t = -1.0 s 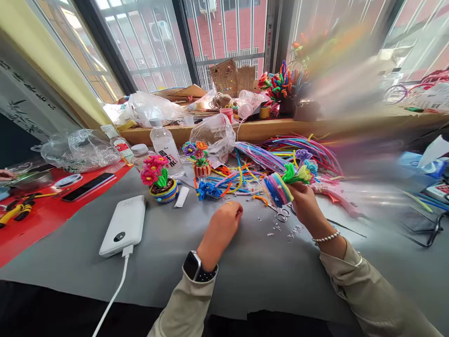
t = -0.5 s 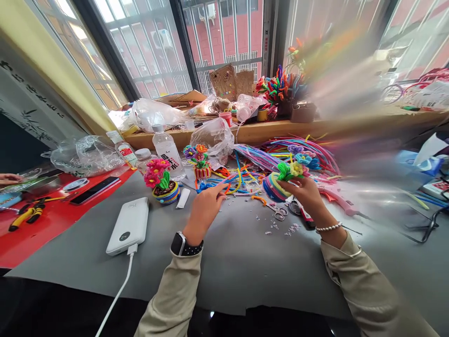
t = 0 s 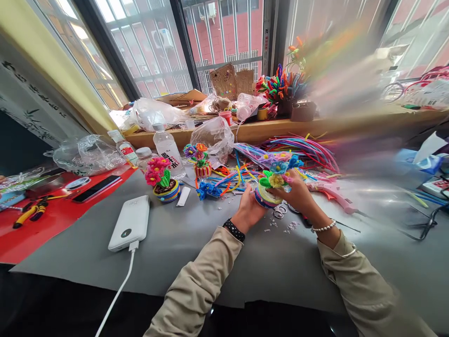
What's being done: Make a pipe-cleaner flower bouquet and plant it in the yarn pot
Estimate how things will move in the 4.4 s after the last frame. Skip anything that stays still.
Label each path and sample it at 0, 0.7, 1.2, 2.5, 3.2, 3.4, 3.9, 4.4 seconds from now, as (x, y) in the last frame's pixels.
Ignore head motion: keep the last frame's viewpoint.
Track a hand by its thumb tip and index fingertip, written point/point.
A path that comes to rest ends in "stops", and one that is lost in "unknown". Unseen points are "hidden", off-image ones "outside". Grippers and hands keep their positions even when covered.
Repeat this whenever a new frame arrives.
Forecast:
striped yarn pot with pastel pipe-cleaner flowers: (272, 188) (282, 183) (285, 181) (278, 181) (281, 180) (279, 180) (273, 183) (278, 183)
left hand: (249, 184)/(270, 184) (264, 183)/(276, 187) (273, 190)/(276, 185) (282, 203)/(259, 181) (282, 202)/(264, 181) (268, 190)/(272, 186) (254, 186)/(285, 202) (263, 187)/(278, 201)
right hand: (268, 187)/(272, 183) (277, 181)/(276, 181) (285, 180)/(279, 173) (283, 182)/(276, 175) (285, 181)/(281, 174) (285, 181)/(283, 176) (279, 183)/(275, 177) (280, 177)/(278, 177)

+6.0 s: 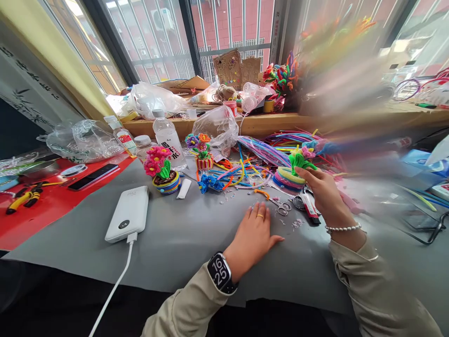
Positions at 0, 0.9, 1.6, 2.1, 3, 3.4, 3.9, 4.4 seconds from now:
striped yarn pot with pastel pipe-cleaner flowers: (292, 174) (285, 175) (274, 182) (280, 178) (273, 183) (271, 183) (261, 177) (257, 178)
left hand: (286, 239)/(271, 210) (255, 185)/(248, 175) (260, 183)/(273, 179) (257, 179)/(281, 182) (257, 181)/(278, 181) (254, 180)/(276, 181) (248, 179)/(266, 178) (248, 181)/(259, 178)
right hand: (296, 169)/(295, 171) (289, 173)/(286, 176) (273, 181)/(273, 179) (280, 178)/(275, 175) (275, 183)/(276, 180) (276, 185)/(275, 185) (281, 181)/(278, 179) (271, 195)/(267, 191)

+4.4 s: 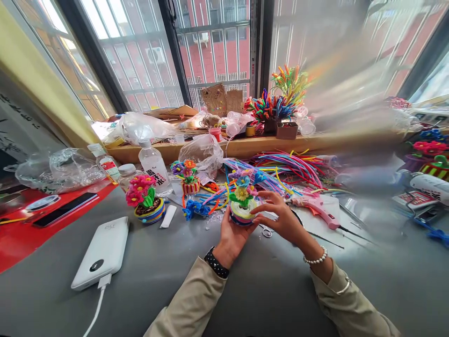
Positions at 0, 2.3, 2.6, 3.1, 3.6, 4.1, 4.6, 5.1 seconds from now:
striped yarn pot with pastel pipe-cleaner flowers: (243, 201) (242, 215) stops
left hand: (233, 206)/(244, 201) (207, 272)/(220, 278) (208, 217)/(211, 234) (221, 185)/(223, 187) (230, 193)/(230, 184) (228, 189)/(231, 186) (220, 186)/(225, 188) (224, 187)/(226, 191)
right hand: (254, 219)/(251, 215) (252, 228)/(251, 226) (254, 226)/(252, 223) (257, 222)/(254, 222) (258, 220)/(254, 222) (256, 222)/(252, 223) (284, 186)/(283, 189) (271, 182)/(271, 185)

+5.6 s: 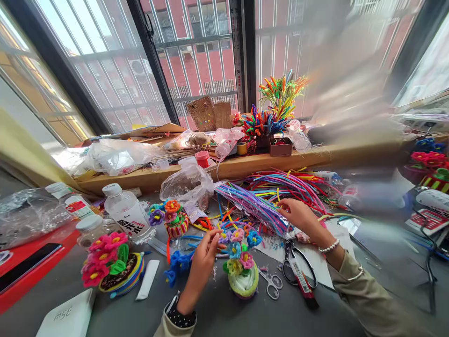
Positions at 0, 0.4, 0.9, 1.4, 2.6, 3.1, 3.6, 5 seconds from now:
pack of purple, pink and blue pipe cleaners: (254, 207) (254, 207) (249, 201) (253, 197) hidden hidden (274, 192) (284, 199)
right hand: (279, 208)/(278, 208) (285, 194)/(286, 196) (255, 213)/(260, 206) (268, 197)/(266, 200) unknown

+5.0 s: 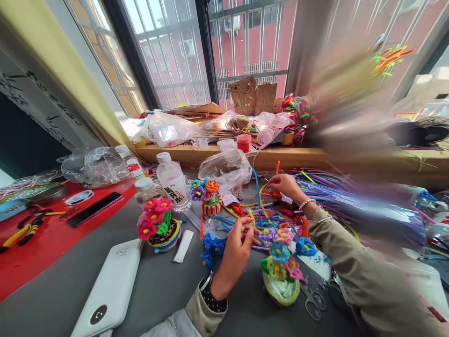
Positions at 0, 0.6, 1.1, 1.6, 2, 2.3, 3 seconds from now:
brown pipe cleaner: hidden (298, 154) (322, 162) (342, 185) (394, 216) (302, 265) (281, 274)
long blue pipe cleaner: (257, 189) (312, 168) (341, 263) stops
left hand: (253, 228)/(253, 223) (253, 226)/(253, 223) (253, 226)/(252, 222) (254, 226)/(253, 221) (250, 228)/(248, 221) (282, 310)/(287, 274) (300, 324)/(291, 320)
right hand: (270, 185)/(268, 186) (289, 162)/(287, 164) (327, 151)/(329, 155) (339, 202)/(343, 200) (389, 245)/(378, 241) (306, 310)/(299, 307) (291, 329)/(283, 324)

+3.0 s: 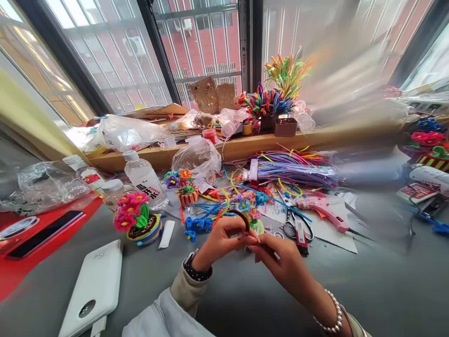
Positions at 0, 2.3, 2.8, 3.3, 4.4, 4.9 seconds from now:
brown pipe cleaner: (244, 219) (196, 194) (204, 196) (263, 277) (275, 244) (279, 238)
left hand: (254, 239)/(252, 243) (205, 192)/(213, 204) (210, 195)/(219, 208) (262, 288)/(258, 308) (280, 256)/(280, 272) (279, 250)/(280, 253)

